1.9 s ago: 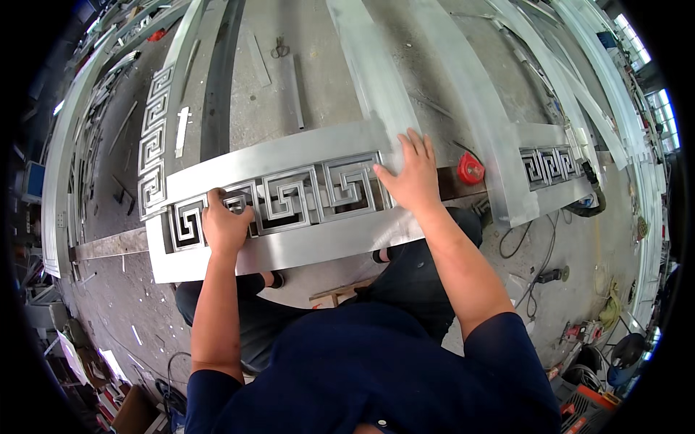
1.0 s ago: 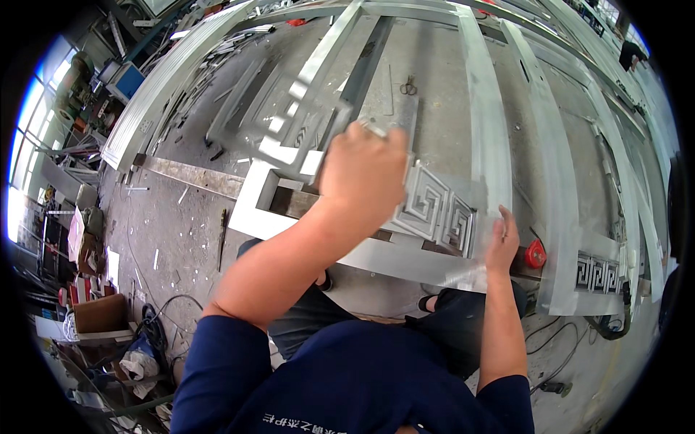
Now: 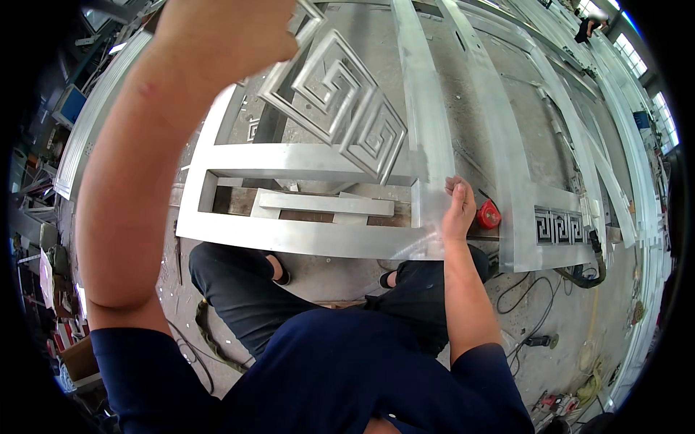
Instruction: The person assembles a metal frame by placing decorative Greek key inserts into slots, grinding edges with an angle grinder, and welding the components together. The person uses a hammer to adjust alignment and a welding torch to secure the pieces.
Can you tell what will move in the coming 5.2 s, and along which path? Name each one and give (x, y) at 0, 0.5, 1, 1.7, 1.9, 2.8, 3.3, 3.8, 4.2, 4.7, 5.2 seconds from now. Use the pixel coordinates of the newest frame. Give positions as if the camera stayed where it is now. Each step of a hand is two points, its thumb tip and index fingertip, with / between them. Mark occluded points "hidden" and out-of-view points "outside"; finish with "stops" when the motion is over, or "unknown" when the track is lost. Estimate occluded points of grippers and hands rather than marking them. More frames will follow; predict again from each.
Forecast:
Greek key metal insert: (299, 54) (343, 102) (427, 112) (428, 104) stops
left hand: (280, 47)/outside (338, 82)/(335, 60) (242, 178)/(236, 161) (179, 254)/(172, 247) (186, 250)/(185, 248) (225, 244)/(224, 240) (221, 244)/(220, 240) (218, 243)/(218, 240) (221, 243)/(221, 240) stops
right hand: (459, 185)/(452, 179) (441, 181)/(427, 176) (475, 167)/(466, 163) (448, 167)/(468, 153) (369, 236)/(381, 203) (361, 262)/(378, 231) (368, 273)/(380, 237) (373, 274)/(382, 235) (368, 266)/(381, 231) (366, 265)/(384, 233) (365, 265)/(386, 235)

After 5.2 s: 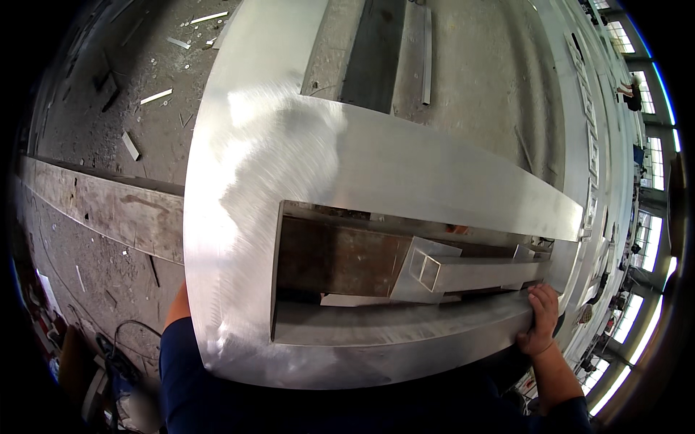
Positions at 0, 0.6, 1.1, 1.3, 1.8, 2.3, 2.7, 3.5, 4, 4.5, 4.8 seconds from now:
Greek key metal insert: hidden hidden (154, 327) (168, 374) hidden (510, 278) (541, 243) (519, 162) (468, 275) (446, 227) (429, 216)
left hand: (218, 228)/(215, 221) (212, 226)/(209, 220) (137, 315)/(134, 319) (84, 347)/(88, 352) unknown
right hand: (514, 334)/(531, 295) (504, 329)/(524, 294) (493, 313)/(514, 284) (495, 311)/(513, 280) (511, 309)/(528, 280) (610, 290)/(610, 279) (600, 307)/(593, 294) (634, 296)/(628, 273) (608, 322)/(618, 291) (568, 288)/(561, 283) (565, 287)/(558, 283)

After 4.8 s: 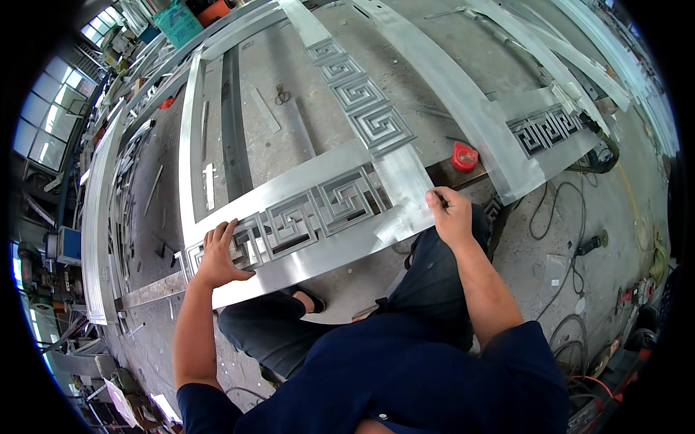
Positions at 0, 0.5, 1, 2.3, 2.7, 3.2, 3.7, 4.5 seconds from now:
Greek key metal insert: (280, 229) (284, 226) (286, 228) (287, 226) (290, 225) (294, 230) (303, 236) (302, 246)
left hand: (250, 274)/(234, 220) (258, 271)/(244, 217) (262, 271)/(250, 218) (267, 270)/(253, 216) (268, 258)/(248, 227) (263, 256)/(242, 249) (252, 247)/(242, 246) (244, 254)/(238, 253)
right hand: (427, 194)/(430, 196) (425, 195)/(430, 196) (426, 194)/(432, 194) (357, 229)/(357, 222) (375, 222)/(373, 215) (413, 198)/(417, 196) (415, 199)/(419, 198) (421, 204)/(421, 199)

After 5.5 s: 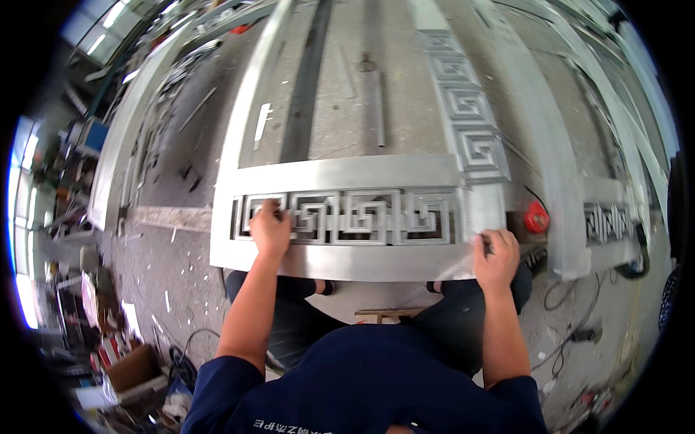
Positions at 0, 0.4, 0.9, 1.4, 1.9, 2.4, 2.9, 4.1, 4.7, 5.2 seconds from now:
Greek key metal insert: (340, 217) (335, 218) (317, 211) (320, 210) (326, 216) (378, 215) (493, 251) (569, 255) stops
left hand: (283, 212)/(276, 205) (279, 209)/(274, 206) (242, 198)/(234, 192) (239, 187)/(230, 171) (250, 202)/(241, 193) (237, 201)/(231, 201) (393, 247)/(380, 239) (568, 287)/(587, 267) (609, 257)/(629, 253) (612, 256)/(629, 256)

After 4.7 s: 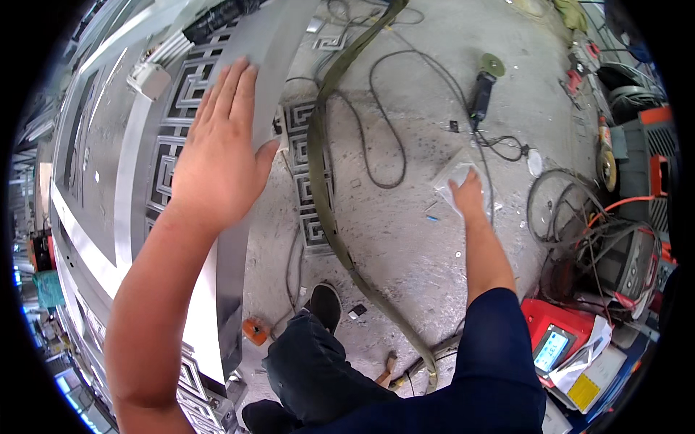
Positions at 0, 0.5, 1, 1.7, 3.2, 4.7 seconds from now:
angle grinder with green disc: (483, 90) (483, 90) (483, 90) (442, 188) outside outside
left hand: (253, 139)/(248, 65) (242, 140)/(248, 68) (248, 140)/(248, 76) (260, 131)/(255, 78) outside/(387, 418) (184, 397)/(178, 387)
right hand: (449, 182)/(473, 167) (466, 144)/(491, 134) (461, 141)/(482, 135) (438, 268)/(438, 271) outside/(403, 428) (305, 386)/(294, 374)

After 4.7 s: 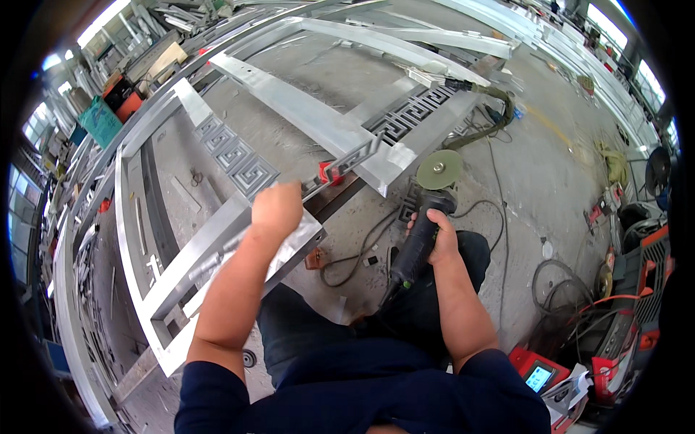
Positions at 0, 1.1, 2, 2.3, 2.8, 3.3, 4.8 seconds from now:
angle grinder with green disc: (424, 230) (429, 137) (417, 140) (432, 133) (438, 128) (430, 125) (445, 118)
left hand: (298, 199)/(295, 195) (339, 167)/(332, 168) (335, 170)/(329, 173) (335, 166)/(334, 167) (351, 157)/(343, 160) stops
right hand: (430, 209)/(415, 214) (442, 163)/(451, 138) (431, 163)/(435, 139) (445, 156)/(452, 134) (450, 152)/(458, 130) (443, 147)/(448, 126) (457, 140)/(464, 122)

